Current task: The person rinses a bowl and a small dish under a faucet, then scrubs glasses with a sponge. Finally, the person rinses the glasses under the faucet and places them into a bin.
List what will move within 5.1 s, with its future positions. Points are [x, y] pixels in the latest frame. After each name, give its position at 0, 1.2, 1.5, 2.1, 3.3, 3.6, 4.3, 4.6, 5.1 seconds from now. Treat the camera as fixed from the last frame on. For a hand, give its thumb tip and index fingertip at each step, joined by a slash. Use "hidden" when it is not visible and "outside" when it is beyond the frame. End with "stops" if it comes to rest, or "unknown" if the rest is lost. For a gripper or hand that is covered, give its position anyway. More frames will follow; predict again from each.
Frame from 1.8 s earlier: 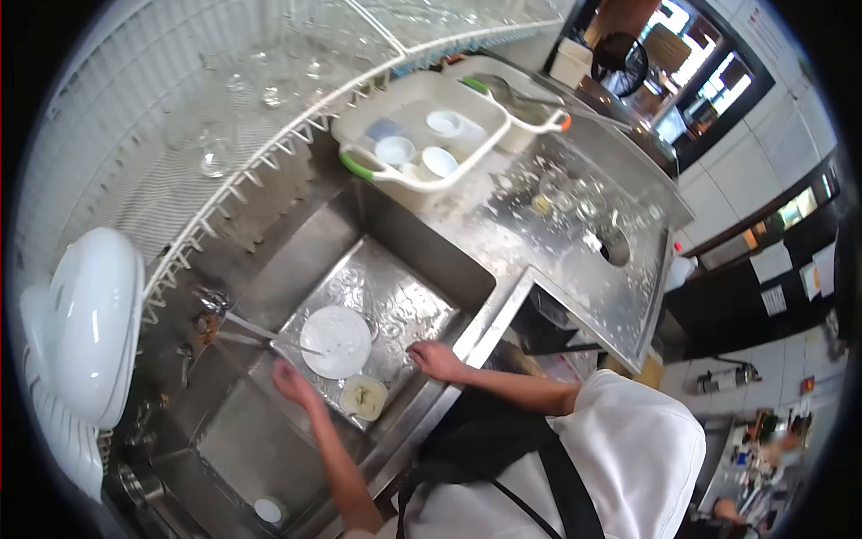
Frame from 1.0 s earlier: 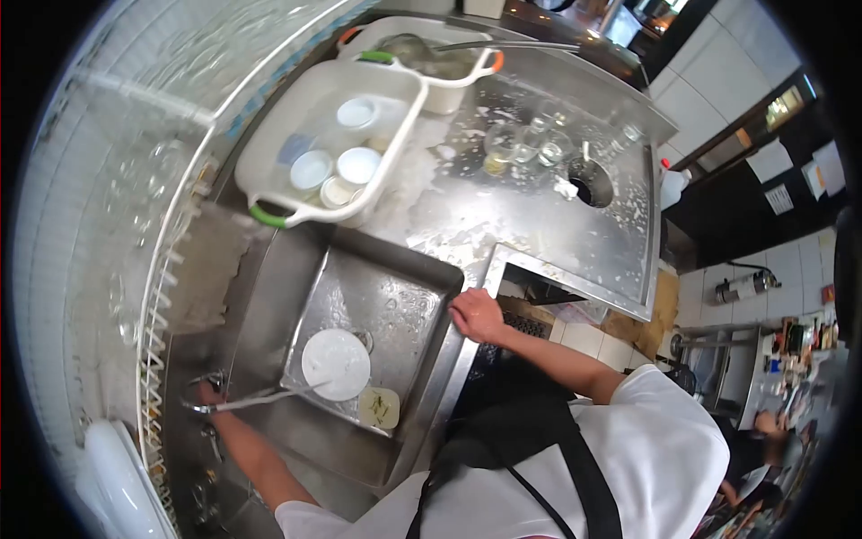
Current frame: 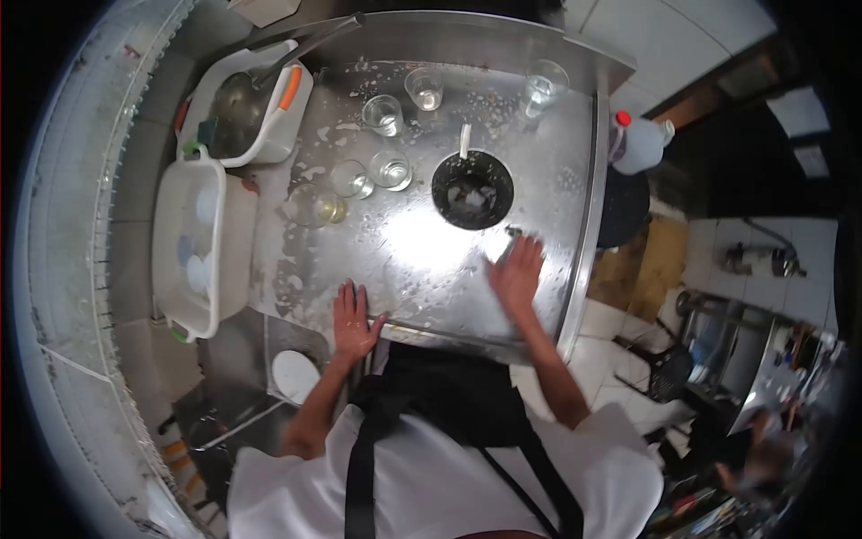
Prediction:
tall clear glass: [544, 89] [537, 95] [508, 135] [363, 203] [546, 239] [565, 202] [583, 132] stops
small clear glass: [424, 90] [424, 90] [424, 90] [424, 90] [424, 90] [424, 90] [444, 89] [505, 152] [470, 268]
metal faucet spout: [222, 435] [222, 435] [222, 435] [223, 435] [200, 434] stops
left hand: [386, 315]/[360, 287] [395, 274]/[395, 262] [275, 374]/[265, 370] [244, 434]/[243, 424] [184, 366]/[181, 360] [191, 305]/[182, 303] [178, 263]/[170, 266] [191, 260]/[181, 247] [193, 242]/[184, 239]
right hand: [489, 258]/[525, 237] [507, 88]/[544, 82] [471, 163]/[506, 120] [294, 247]/[292, 229] [515, 261]/[556, 261] [532, 228]/[564, 226] [409, 100]/[425, 96] [476, 155]/[483, 162] [468, 276]/[458, 263]

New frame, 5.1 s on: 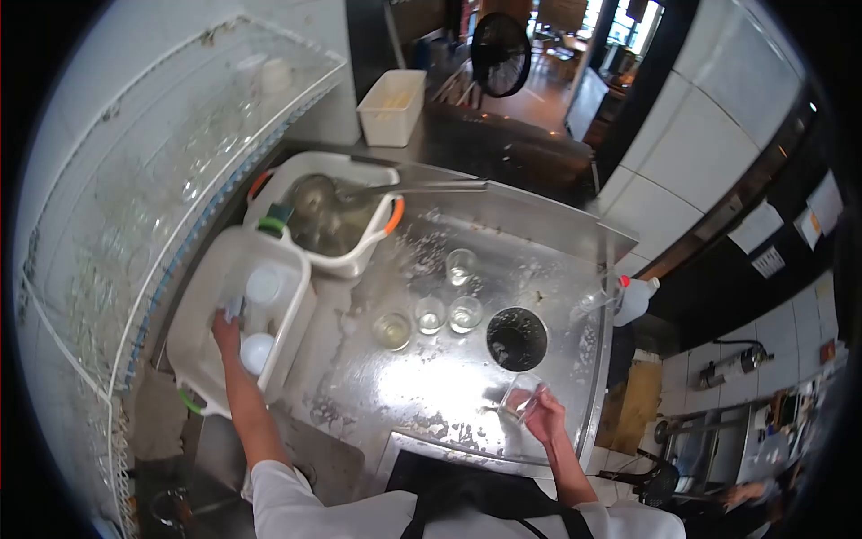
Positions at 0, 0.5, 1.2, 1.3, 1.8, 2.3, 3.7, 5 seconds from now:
blue-green sponge: [232, 309] [338, 228] [345, 237] [359, 283] [500, 409] [510, 405] [459, 417] [366, 239]
small clear glass: [521, 398] [520, 434] [530, 426] [516, 415] [502, 429] [507, 428] [469, 429] [526, 270]
left hand: [233, 315]/[223, 307] [347, 240]/[331, 226] [353, 227]/[351, 223] [360, 268]/[361, 257] [509, 410]/[499, 413] [517, 414]/[513, 402] [473, 431]/[469, 424] [385, 228]/[374, 230]
right hand: [546, 393]/[536, 385] [535, 411]/[509, 420] [561, 402]/[526, 404] [543, 391]/[507, 398] [512, 408]/[484, 415] [536, 416]/[499, 418] [473, 422]/[445, 421] [517, 270]/[535, 268]

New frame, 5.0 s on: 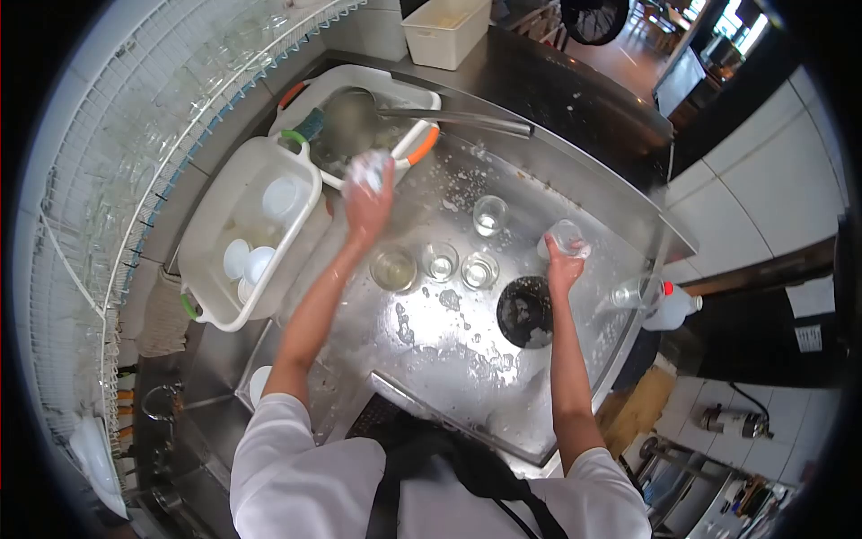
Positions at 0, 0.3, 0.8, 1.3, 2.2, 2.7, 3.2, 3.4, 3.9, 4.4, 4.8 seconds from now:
blue-green sponge: [368, 171] [340, 150] [368, 137] [442, 379] [475, 333] [481, 379] [508, 211] [500, 211] [494, 234] [529, 356] [526, 408]
small clear glass: [562, 241] [547, 216] stops
small clear glass: [480, 269] [480, 269] [477, 269] [446, 381] [493, 351] [490, 374] [571, 395] [582, 356] [606, 227] stops
small clear glass: [489, 216] [489, 216] [489, 216] [489, 216] [489, 216] [489, 216] [495, 211] [484, 215] [477, 235] [510, 370] [544, 357]
left hand: [390, 161]/[380, 161] [364, 144]/[349, 141] [370, 144]/[367, 126] [451, 409]/[461, 375] [490, 341]/[483, 321] [496, 389]/[504, 385] [528, 223]/[523, 207] [517, 220]/[505, 205] [488, 256]/[488, 242] [541, 369]/[541, 356] [550, 422]/[550, 417]
right hand: [551, 239]/[572, 243] [546, 250]/[567, 226] [460, 283]/[495, 257] [468, 359]/[443, 348] [503, 354]/[497, 343] [476, 401]/[488, 370] [557, 393]/[583, 394] [574, 351]/[598, 350] [524, 299]/[557, 284] [536, 375]/[515, 357] [567, 371]/[548, 360]

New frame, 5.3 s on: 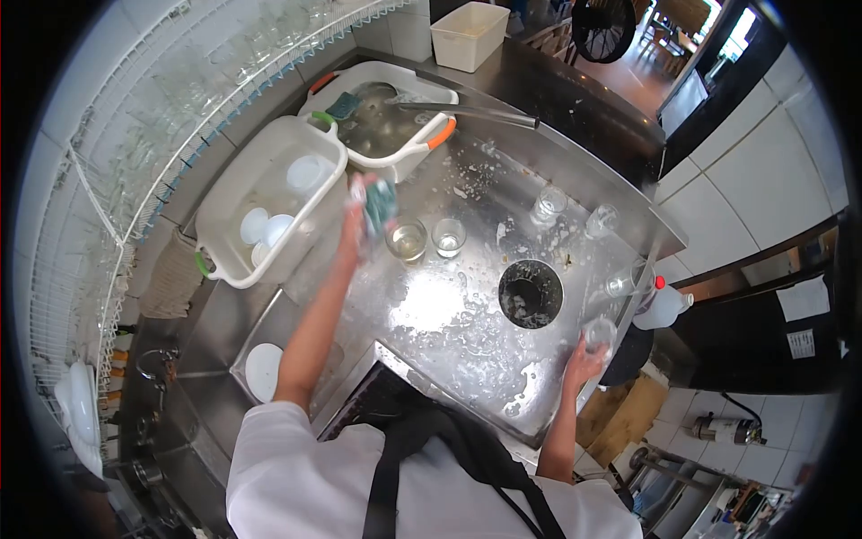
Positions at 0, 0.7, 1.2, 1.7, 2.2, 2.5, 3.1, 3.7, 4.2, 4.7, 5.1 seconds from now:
blue-green sponge: [377, 203] [393, 135] [394, 133] [491, 365] [523, 345] [476, 322] [339, 195] [367, 132] [423, 128] [493, 341] [458, 339]
tall clear glass: [628, 283] [628, 283] [628, 283] [628, 283] [628, 283] [628, 283] [628, 283] [628, 283] [622, 293] [495, 368] [470, 344]
small clear glass: [597, 337] [594, 250] stops
small clear glass: [448, 237] [449, 240] [474, 307] [499, 380] [524, 359] [502, 322] [515, 218] stops
left hand: [353, 184]/[377, 180] [407, 146]/[391, 135] [398, 143]/[402, 133] [495, 375]/[501, 369] [538, 367]/[537, 352] [501, 330]/[497, 322] [367, 184]/[346, 176] [381, 143]/[370, 136] [427, 132]/[423, 114] [508, 351]/[504, 327] [472, 352]/[477, 345]
right hand: [587, 337]/[605, 342] [435, 247]/[471, 220] [496, 290]/[472, 288] [500, 386]/[500, 344] [535, 356]/[512, 348] [518, 315]/[510, 302] [531, 257]/[552, 235] [601, 287]/[632, 297] [616, 288]/[625, 285] [487, 383]/[490, 356] [480, 368]/[478, 331]

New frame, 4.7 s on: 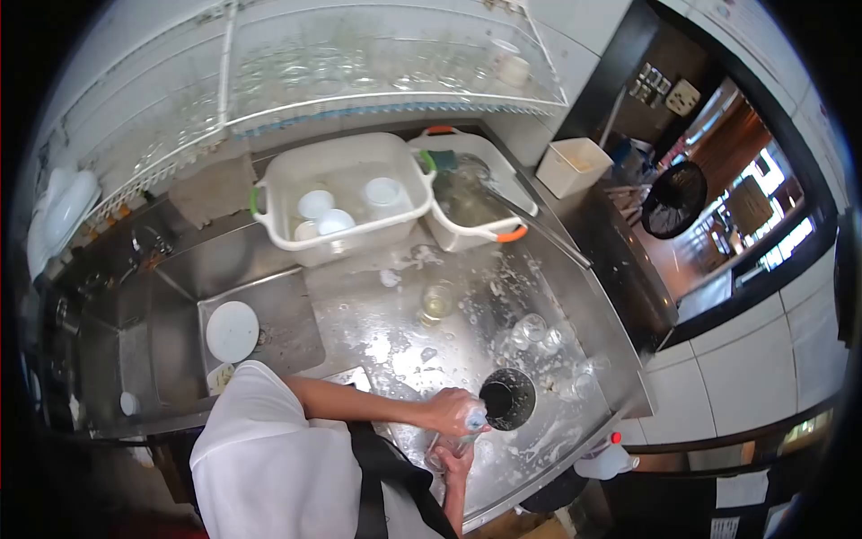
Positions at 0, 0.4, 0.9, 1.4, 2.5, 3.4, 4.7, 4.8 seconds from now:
blue-green sponge: [473, 416] [439, 402] [471, 395] [446, 407] [465, 201] [453, 191] [425, 405] [443, 401]
tall clear glass: [454, 442] [444, 412] [466, 412] [473, 393] [514, 317] stops
large clear glass: [438, 302] [438, 302] [438, 302] [438, 302] [438, 302] [484, 472] [447, 407] [465, 402]
left hand: [482, 430]/[486, 410] [446, 418]/[452, 415] [481, 415]/[482, 398] [443, 443]/[452, 430] [469, 213]/[461, 192] [467, 207]/[470, 196] [440, 399]/[453, 401] [458, 411]/[463, 412]
right hand: [444, 450]/[455, 430] [442, 435]/[460, 404] [434, 433]/[450, 413] [486, 400]/[467, 384] [438, 343]/[462, 333] [468, 486]/[494, 475] [461, 419]/[460, 388] [467, 417]/[479, 393]

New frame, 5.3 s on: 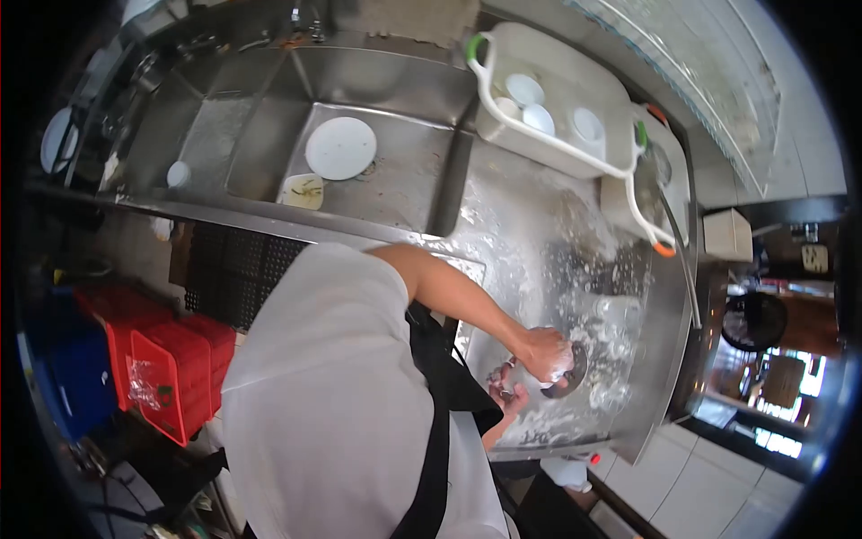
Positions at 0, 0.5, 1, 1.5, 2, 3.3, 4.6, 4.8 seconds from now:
blue-green sponge: [559, 361] [604, 347] [573, 358] [533, 416] [565, 390] [548, 61] [564, 107] [564, 107]
large clear glass: [531, 365] [564, 372] [541, 368] [543, 419] [539, 394] [497, 447] [582, 294] [582, 294]
left hand: [557, 383]/[551, 367] [604, 376]/[614, 360] [573, 371]/[580, 357] [548, 430]/[555, 433] [579, 414]/[582, 403] [569, 76]/[569, 58] [550, 146]/[552, 132] [558, 150]/[556, 137]
right hand: [523, 386]/[512, 368] [552, 392]/[551, 361] [522, 375]/[524, 362] [544, 420]/[560, 424] [519, 400]/[527, 388] [495, 428]/[499, 436] [618, 405]/[625, 394] [617, 391]/[620, 388]

